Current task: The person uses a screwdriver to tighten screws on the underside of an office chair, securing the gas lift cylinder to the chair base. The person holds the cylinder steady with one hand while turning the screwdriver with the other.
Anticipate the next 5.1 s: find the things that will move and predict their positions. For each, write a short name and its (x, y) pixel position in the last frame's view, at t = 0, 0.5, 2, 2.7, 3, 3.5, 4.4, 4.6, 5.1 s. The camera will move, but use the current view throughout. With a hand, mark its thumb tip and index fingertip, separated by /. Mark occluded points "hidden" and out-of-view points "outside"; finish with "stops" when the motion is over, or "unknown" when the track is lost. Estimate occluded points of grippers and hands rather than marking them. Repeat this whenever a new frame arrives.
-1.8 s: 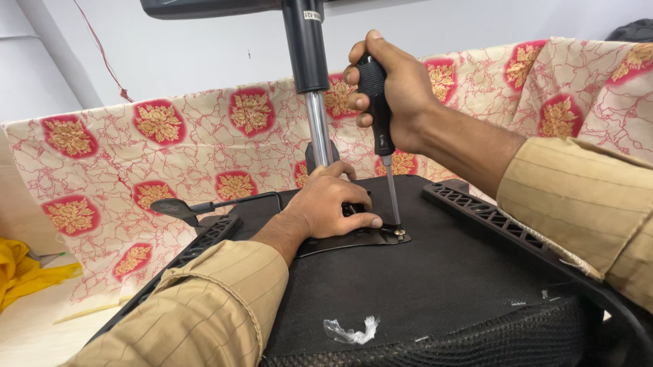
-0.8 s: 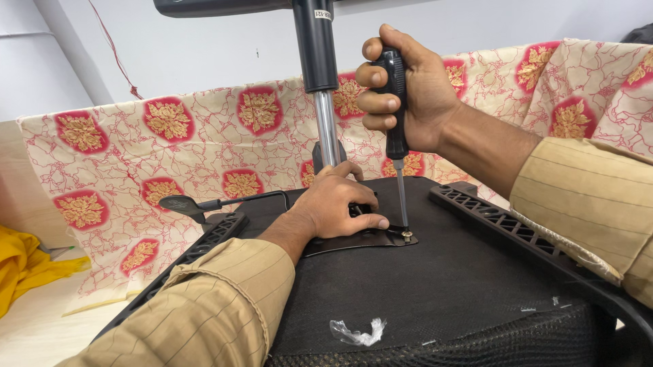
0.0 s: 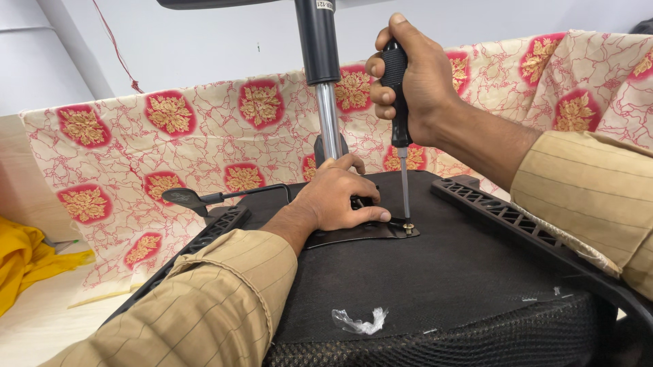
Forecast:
right hand: (395, 19)/(382, 50) (389, 24)/(372, 52) (368, 17)/(362, 57) outside/(393, 47) (369, 26)/(359, 55) (392, 7)/(380, 49) (381, 9)/(368, 54) (378, 8)/(366, 56) (392, 26)/(383, 55)

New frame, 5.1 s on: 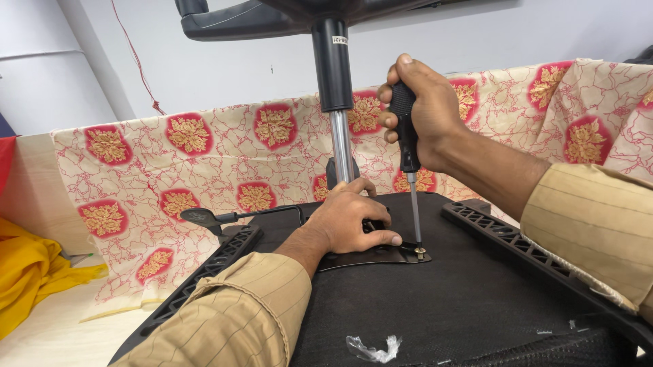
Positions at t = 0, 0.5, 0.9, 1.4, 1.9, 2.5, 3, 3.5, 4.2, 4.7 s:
right hand: (403, 58)/(394, 85) (378, 59)/(372, 87) (398, 53)/(387, 84) (384, 58)/(377, 86) (405, 41)/(389, 84) (399, 54)/(380, 86) (382, 68)/(375, 84) (395, 47)/(388, 84) (384, 61)/(382, 89) (390, 65)/(380, 85)

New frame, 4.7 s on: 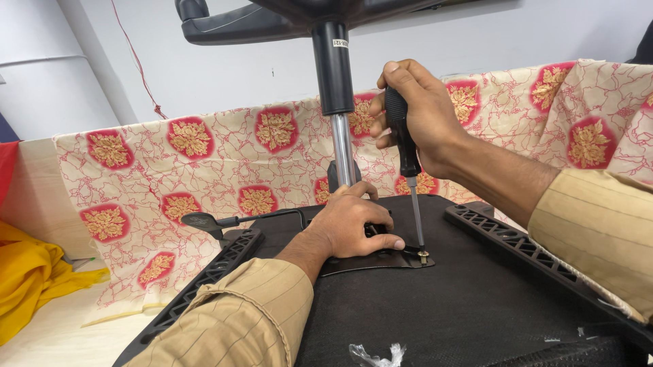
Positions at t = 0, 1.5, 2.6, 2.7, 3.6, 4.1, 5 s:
right hand: (393, 67)/(383, 87) (378, 65)/(374, 97) (384, 60)/(383, 86) (382, 63)/(381, 85) (376, 65)/(379, 82) (397, 51)/(399, 80) (394, 55)/(399, 82)

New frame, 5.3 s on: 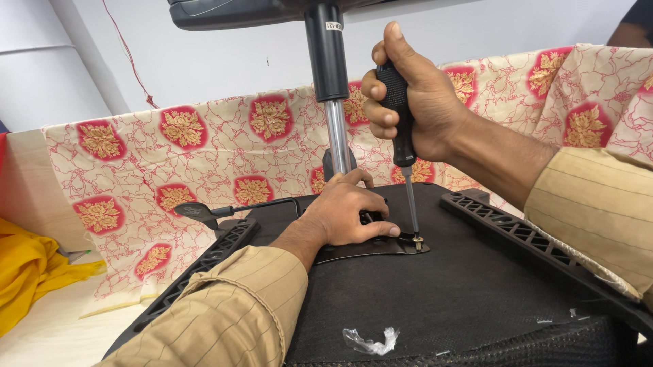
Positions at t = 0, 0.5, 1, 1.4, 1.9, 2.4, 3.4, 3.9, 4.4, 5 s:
right hand: (397, 24)/(378, 66) (387, 33)/(381, 70) (388, 27)/(381, 69) (389, 26)/(388, 66) (381, 28)/(382, 66) (394, 22)/(384, 61) (389, 35)/(379, 67) (389, 40)/(386, 70) (381, 52)/(366, 77) (403, 27)/(390, 65)

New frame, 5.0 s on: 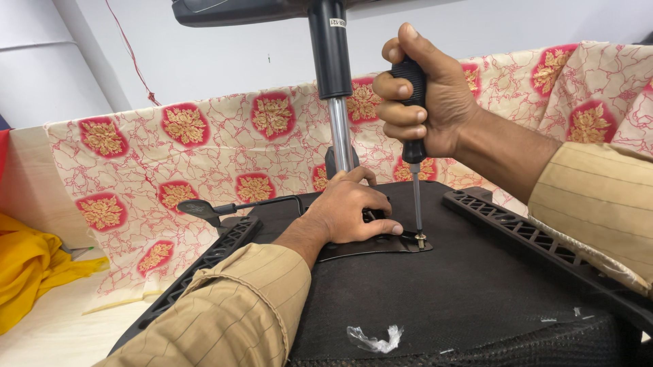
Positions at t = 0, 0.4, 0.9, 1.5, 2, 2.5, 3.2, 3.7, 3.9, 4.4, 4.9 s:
black-handled screwdriver: (413, 146) (410, 149) (407, 146) (414, 146) (417, 144) (411, 143) (407, 149) (403, 147) (401, 147) (418, 141) (428, 143)
right hand: (409, 22)/(396, 61) (400, 42)/(384, 67) (395, 39)/(380, 70) (415, 52)/(392, 71) (413, 37)/(395, 73) (405, 37)/(390, 66) (382, 52)/(391, 62) (398, 45)/(373, 62) (399, 45)/(369, 64) (416, 36)/(409, 56) (424, 41)/(417, 59)

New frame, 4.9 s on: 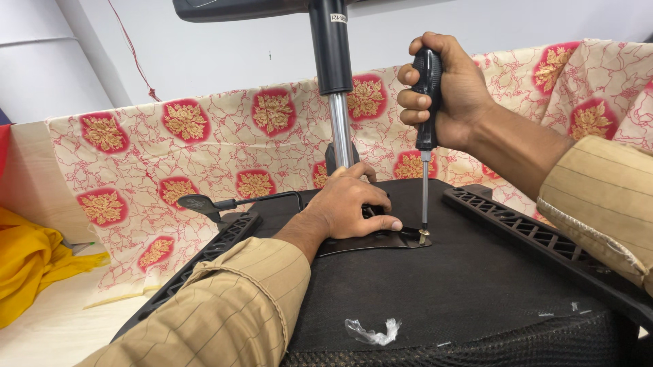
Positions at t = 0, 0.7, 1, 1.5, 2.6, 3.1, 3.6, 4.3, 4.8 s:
black-handled screwdriver: (426, 139) (482, 171) (499, 200) (489, 211) (634, 269) outside (628, 307) (640, 346) outside
left hand: (398, 231)/(383, 216) (398, 231)/(384, 213) (396, 229)/(383, 212) (393, 229)/(380, 213) (394, 209)/(378, 205) (391, 200)/(373, 204) (395, 210)/(376, 204) (389, 210)/(376, 209) (389, 207)/(374, 206)
right hand: (423, 36)/(417, 54) (379, 179)/(398, 189) (404, 238)/(421, 235) (405, 239)/(413, 232) (554, 219)/(558, 213) (548, 249)/(546, 241) (553, 263)/(559, 255) (565, 297)/(570, 288) (568, 243)/(567, 245)

